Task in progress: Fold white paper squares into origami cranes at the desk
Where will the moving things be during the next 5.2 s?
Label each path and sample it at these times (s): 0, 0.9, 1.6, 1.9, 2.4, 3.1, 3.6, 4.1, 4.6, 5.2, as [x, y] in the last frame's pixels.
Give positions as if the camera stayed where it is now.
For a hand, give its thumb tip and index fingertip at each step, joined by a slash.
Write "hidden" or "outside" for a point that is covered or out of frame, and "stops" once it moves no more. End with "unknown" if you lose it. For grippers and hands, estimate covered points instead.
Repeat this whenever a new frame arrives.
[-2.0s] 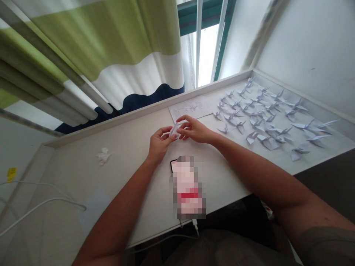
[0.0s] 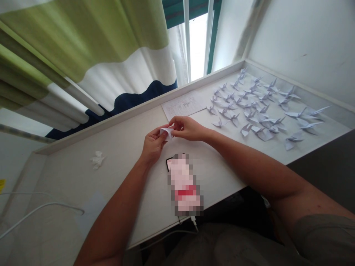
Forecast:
left hand: [170, 132]/[169, 127] [175, 136]/[170, 128] [173, 134]/[168, 129] [171, 133]/[163, 128] [171, 131]/[161, 128] [170, 129]/[159, 127] [169, 129]/[164, 126] [168, 129]/[167, 129] [163, 130]/[159, 124] [165, 128]/[165, 125]
right hand: [171, 134]/[169, 129] [173, 133]/[170, 131] [174, 134]/[171, 132] [170, 133]/[171, 127] [170, 129]/[167, 127] [168, 128]/[166, 129] [170, 127]/[168, 130] [167, 129]/[167, 127] [166, 133]/[165, 128] [168, 124]/[165, 124]

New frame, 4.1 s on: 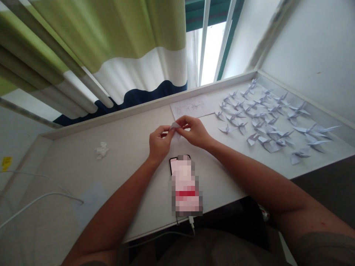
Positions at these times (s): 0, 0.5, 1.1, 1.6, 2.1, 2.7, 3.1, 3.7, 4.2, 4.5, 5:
small folded white origami paper: [175, 126] [170, 127] [175, 128] [177, 128] [178, 134] stops
left hand: [176, 128]/[175, 128] [171, 128]/[168, 122] [173, 126]/[174, 124] [178, 137]/[180, 132] [177, 139]/[179, 138] [176, 139]/[178, 137] [173, 136]/[173, 138] [173, 137]/[172, 139] [173, 137]/[173, 139] [173, 138]/[174, 134] [174, 137]/[175, 137]
right hand: [175, 128]/[175, 126] [173, 132]/[173, 127] [177, 123]/[173, 123] [181, 125]/[177, 122] [180, 134]/[176, 135] [180, 140]/[177, 139] [179, 138]/[178, 139] [179, 141]/[178, 140] [178, 140]/[180, 142] [180, 139]/[178, 136] [183, 134]/[178, 130]

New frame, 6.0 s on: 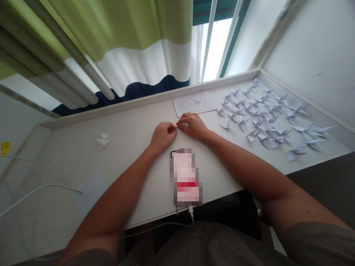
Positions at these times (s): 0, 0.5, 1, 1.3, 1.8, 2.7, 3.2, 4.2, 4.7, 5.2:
small folded white origami paper: [178, 128] [179, 126] [181, 119] [181, 119] [184, 120] [180, 121] [181, 123] [179, 127] [178, 122] [179, 121]
left hand: [173, 131]/[175, 131] [172, 129]/[172, 131] [176, 121]/[175, 126] [179, 119]/[179, 125] [186, 127]/[183, 129] [177, 121]/[178, 118] [178, 120]/[173, 122] [184, 124]/[179, 129] [184, 123]/[180, 128] [186, 123]/[180, 130]
right hand: [179, 126]/[176, 126] [182, 119]/[181, 117] [177, 124]/[179, 122] [178, 121]/[180, 121] [180, 123]/[177, 118] [181, 117]/[178, 119] [180, 116]/[181, 120] [178, 124]/[179, 126] [178, 116]/[182, 123] [179, 116]/[182, 121]

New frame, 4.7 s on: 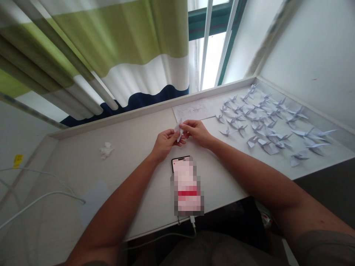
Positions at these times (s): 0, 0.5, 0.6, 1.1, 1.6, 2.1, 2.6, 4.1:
left hand: [183, 131]/[180, 136] [185, 132]/[179, 138] [185, 131]/[179, 139] [185, 134]/[180, 139] [187, 136]/[180, 141] [185, 133]/[181, 142] [186, 132]/[181, 143] [178, 140]/[181, 136]
right hand: [178, 125]/[182, 130] [178, 125]/[182, 129] [179, 125]/[183, 130] [179, 124]/[185, 131] [179, 127]/[187, 134] [177, 127]/[188, 135] [178, 127]/[183, 134] [182, 129]/[182, 129]

